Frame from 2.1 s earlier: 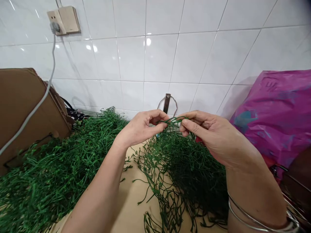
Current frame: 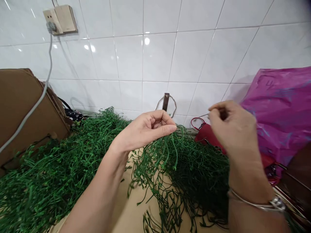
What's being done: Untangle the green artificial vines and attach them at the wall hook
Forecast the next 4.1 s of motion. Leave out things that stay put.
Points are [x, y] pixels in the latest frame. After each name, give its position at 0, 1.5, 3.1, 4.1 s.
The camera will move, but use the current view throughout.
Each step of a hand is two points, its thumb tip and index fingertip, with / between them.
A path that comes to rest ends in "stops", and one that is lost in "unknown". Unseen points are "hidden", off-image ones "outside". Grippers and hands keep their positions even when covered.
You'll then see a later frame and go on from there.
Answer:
tangled bunch of green artificial vines: [173, 135] [171, 128] [175, 125] [176, 125]
left hand: [179, 127]/[172, 131] [172, 124]/[172, 122] [176, 122]/[172, 126] [174, 117]/[168, 124]
right hand: [213, 112]/[211, 114] [171, 125]/[167, 121] [173, 122]/[171, 125] unknown

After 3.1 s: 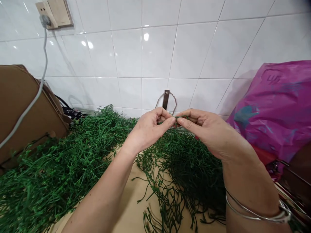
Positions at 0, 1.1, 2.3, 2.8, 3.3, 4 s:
tangled bunch of green artificial vines: [175, 122] [176, 122] [165, 113] [174, 118] [165, 110] [173, 120]
left hand: [176, 119]/[171, 123] [174, 114]/[168, 121] [163, 114]/[168, 114] [168, 122]/[170, 119] [167, 112]/[163, 118] [173, 114]/[174, 118]

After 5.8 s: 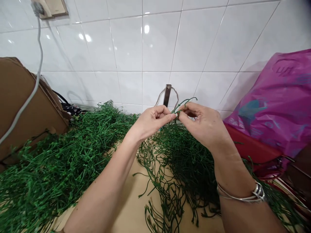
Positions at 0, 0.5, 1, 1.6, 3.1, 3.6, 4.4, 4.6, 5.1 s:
tangled bunch of green artificial vines: [176, 113] [175, 115] [175, 114] [174, 116] [197, 122] [175, 114] [188, 117] [174, 112] [173, 112]
left hand: [177, 116]/[169, 122] [176, 121]/[167, 125] [174, 117]/[166, 122] [173, 119]/[172, 121] [192, 122]/[188, 132] [175, 117]/[169, 125] [188, 119]/[188, 129] [176, 115]/[175, 121] [175, 118]/[173, 118]
right hand: [181, 115]/[178, 116] [180, 116]/[176, 120] [177, 116]/[175, 118] [176, 121]/[177, 122] [193, 122]/[192, 126] [171, 119]/[173, 124] [194, 129]/[197, 131] [205, 119]/[204, 121] [174, 119]/[174, 123]

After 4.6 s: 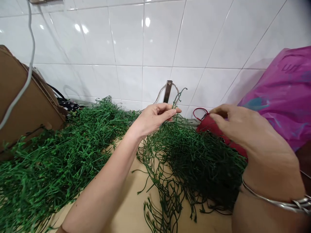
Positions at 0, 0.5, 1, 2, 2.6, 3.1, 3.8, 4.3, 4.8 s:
tangled bunch of green artificial vines: [176, 109] [175, 109] [180, 102] [156, 98] [145, 164] [148, 166] [146, 165] [141, 167] [145, 167]
left hand: [178, 111]/[176, 118] [176, 114]/[175, 114] [180, 108]/[176, 109] [155, 118]/[149, 117] [147, 162]/[143, 161] [149, 166]/[144, 160] [148, 170]/[142, 162] [145, 164]/[139, 162] [146, 164]/[138, 164]
right hand: [207, 116]/[206, 119] [176, 116]/[176, 120] [181, 111]/[181, 111] [200, 116]/[201, 113] [148, 166]/[147, 169] [151, 167]/[152, 172] [148, 172]/[150, 175] [163, 161]/[169, 163] [146, 169]/[148, 178]

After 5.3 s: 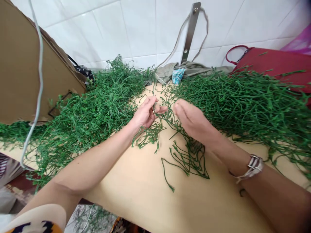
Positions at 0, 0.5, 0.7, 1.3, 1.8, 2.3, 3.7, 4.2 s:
tangled bunch of green artificial vines: [156, 107] [158, 103] [162, 105] [194, 84] hidden hidden hidden hidden
small cluster of green vine sprigs: [150, 135] [150, 135] [150, 135] [171, 120] [166, 109] [165, 109] [172, 117] [175, 120]
left hand: [159, 94]/[155, 101] [161, 94]/[162, 98] [164, 96]/[165, 97] [179, 112]/[175, 114] [165, 94]/[158, 93] [166, 97]/[165, 95] [177, 106]/[169, 112] [181, 108]/[172, 116]
right hand: [172, 105]/[176, 116] [220, 79]/[221, 63] [161, 115]/[161, 114] [186, 87]/[184, 85] [174, 102]/[177, 104] [175, 102]/[174, 108] [178, 110]/[177, 115] [202, 95]/[202, 95]

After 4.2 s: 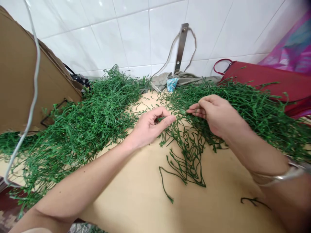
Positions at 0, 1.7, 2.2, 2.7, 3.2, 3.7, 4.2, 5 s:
small cluster of green vine sprigs: [171, 127] [164, 119] [168, 123] [167, 126] [169, 126] [165, 124] [163, 124] [154, 120]
left hand: [176, 117]/[168, 124] [165, 109]/[164, 109] [170, 113]/[165, 115] [169, 116]/[167, 117] [176, 115]/[170, 120] [156, 98]/[157, 105] [166, 111]/[164, 116] [154, 105]/[154, 115]
right hand: [195, 103]/[195, 103] [217, 91]/[210, 94] [173, 113]/[173, 116] [174, 119]/[182, 125] [197, 105]/[195, 109] [177, 111]/[177, 118] [169, 115]/[171, 123] [155, 145]/[151, 155]

